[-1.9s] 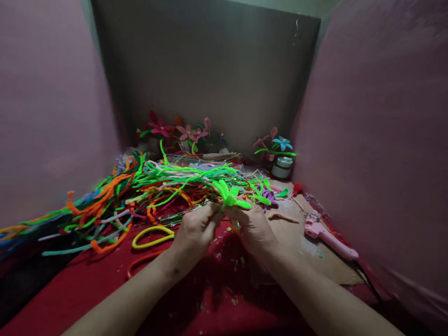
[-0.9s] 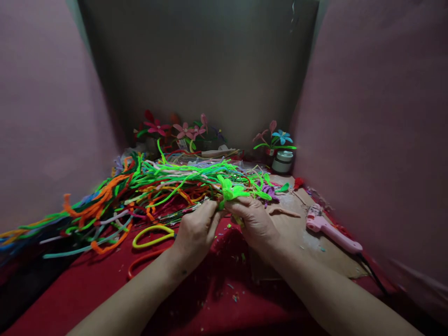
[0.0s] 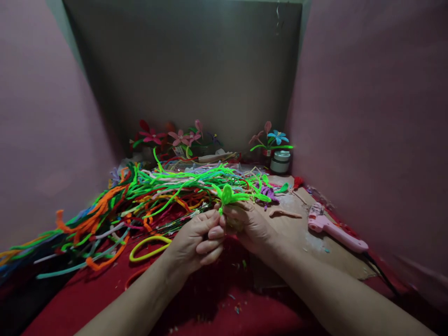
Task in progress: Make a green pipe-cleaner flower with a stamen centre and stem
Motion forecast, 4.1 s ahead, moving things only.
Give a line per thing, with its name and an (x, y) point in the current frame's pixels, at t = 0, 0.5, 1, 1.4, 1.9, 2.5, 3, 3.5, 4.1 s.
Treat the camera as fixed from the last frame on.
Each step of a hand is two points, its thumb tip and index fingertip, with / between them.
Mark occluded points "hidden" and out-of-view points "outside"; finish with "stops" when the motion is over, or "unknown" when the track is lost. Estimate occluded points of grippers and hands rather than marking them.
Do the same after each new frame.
green pipe-cleaner flower: (227, 196) (228, 200) (222, 196) (224, 205) (229, 201) (227, 204) (226, 202) (226, 205) (222, 210)
left hand: (223, 215)/(222, 226) (221, 217)/(223, 225) (221, 214)/(220, 220) (217, 222)/(212, 244) (211, 208)/(214, 205) (214, 214)/(216, 224) (218, 232)/(235, 222) (202, 205)/(210, 189) (212, 225)/(227, 189)
right hand: (224, 210)/(222, 211) (222, 213)/(223, 212) (221, 211)/(215, 215) (221, 217)/(215, 219) (225, 212)/(225, 205) (226, 211)/(225, 191) (229, 210)/(221, 210) (228, 211)/(219, 210) (223, 214)/(214, 216)

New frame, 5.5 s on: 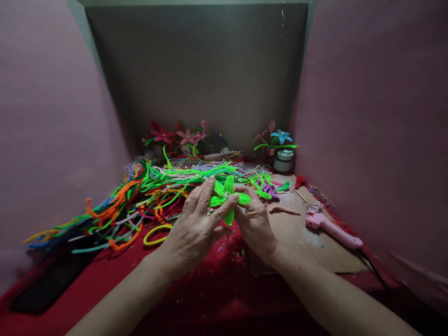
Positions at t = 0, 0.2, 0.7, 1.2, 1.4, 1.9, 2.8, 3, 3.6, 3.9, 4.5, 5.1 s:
green pipe-cleaner flower: (228, 197) (227, 197) (232, 190) (235, 187) (232, 188) (229, 186) (227, 187) (223, 188) (230, 188) (230, 188) (225, 189) (226, 189)
left hand: (225, 225)/(237, 198) (222, 223)/(236, 199) (216, 215)/(218, 182) (230, 204)/(230, 205) (223, 203)/(228, 207) (225, 200)/(226, 206) (220, 205)/(222, 211) (216, 201)/(218, 208) (225, 203)/(223, 207) (226, 204)/(226, 211) (220, 200)/(218, 211) (225, 207)/(224, 213)
right hand: (229, 203)/(222, 197) (229, 203)/(224, 196) (230, 198)/(224, 197) (230, 193)/(226, 194) (224, 198)/(221, 198) (228, 194)/(225, 196) (223, 199)/(221, 195) (220, 201)/(219, 200) (230, 196)/(230, 200) (228, 197)/(225, 198) (224, 199)/(222, 200) (224, 200)/(223, 198)

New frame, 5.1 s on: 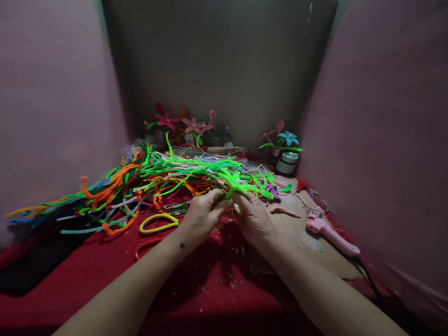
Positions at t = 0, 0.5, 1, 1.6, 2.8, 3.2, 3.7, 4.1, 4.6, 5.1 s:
green pipe-cleaner flower: (234, 183) (235, 184) (229, 173) (232, 181) (228, 184) (230, 187) (230, 187) (219, 201) (220, 199) (226, 190)
left hand: (231, 202)/(229, 208) (229, 197)/(231, 206) (219, 195)/(221, 199) (224, 198)/(223, 206) (228, 203)/(225, 211) (223, 204)/(224, 210) (208, 189)/(213, 183) (210, 195)/(203, 210) (203, 191)/(200, 215) (193, 186)/(216, 208)
right hand: (233, 194)/(230, 192) (232, 197)/(231, 198) (224, 184)/(224, 182) (224, 190)/(218, 193) (224, 195)/(222, 202) (228, 195)/(226, 189) (227, 197)/(221, 199) (219, 207)/(211, 207) (221, 206)/(214, 209) (225, 199)/(218, 198)

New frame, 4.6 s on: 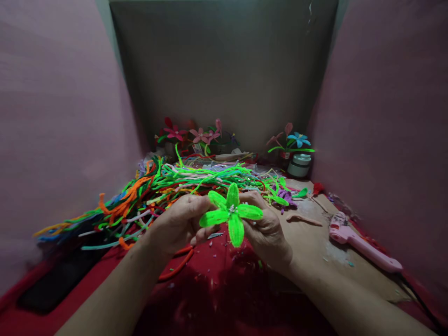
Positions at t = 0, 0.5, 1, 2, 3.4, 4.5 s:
green pipe-cleaner flower: (232, 211) (238, 200) (240, 196) (231, 253) (234, 211) (239, 191)
left hand: (214, 203)/(212, 229) (204, 199)/(229, 220) (249, 223)/(250, 231) (249, 213)/(230, 228) (207, 199)/(211, 227) (235, 209)/(233, 221)
right hand: (234, 218)/(227, 222) (237, 210)/(230, 209) (241, 205)/(232, 206) (245, 264)/(247, 267) (236, 225)/(234, 232) (236, 203)/(234, 206)

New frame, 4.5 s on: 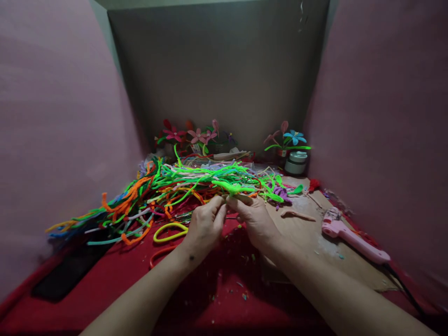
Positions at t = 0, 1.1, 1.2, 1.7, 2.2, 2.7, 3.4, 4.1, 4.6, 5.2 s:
right hand: (227, 199)/(226, 203) (228, 203)/(223, 202) (228, 202)/(223, 202) (227, 201)/(225, 198) (226, 202)/(224, 204) (230, 201)/(226, 205) (227, 205)/(224, 199) (229, 209)/(228, 207) (227, 209)/(227, 208) (230, 204)/(227, 199)

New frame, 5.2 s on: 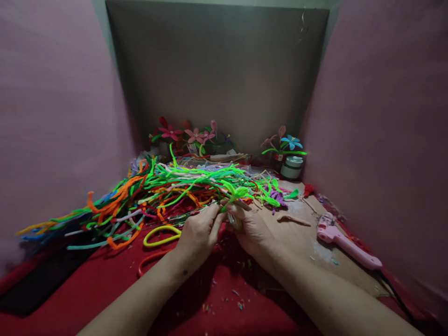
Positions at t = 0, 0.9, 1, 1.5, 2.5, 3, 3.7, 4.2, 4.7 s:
green pipe-cleaner flower: (235, 194) (232, 191) (231, 191) (235, 191) (225, 209) (222, 207) (224, 203) (222, 206) (222, 209)
left hand: (223, 215)/(226, 219) (225, 207)/(219, 222) (225, 207)/(220, 222) (226, 211)/(227, 220) (214, 206)/(212, 236) (210, 201)/(205, 222) (224, 213)/(224, 220) (209, 189)/(213, 197) (224, 190)/(220, 190)
right hand: (227, 208)/(225, 202) (225, 208)/(221, 204) (225, 208)/(222, 203) (226, 208)/(224, 207) (220, 217)/(215, 218) (219, 218)/(215, 216) (221, 212)/(216, 211) (221, 216)/(216, 217) (222, 218)/(215, 219)

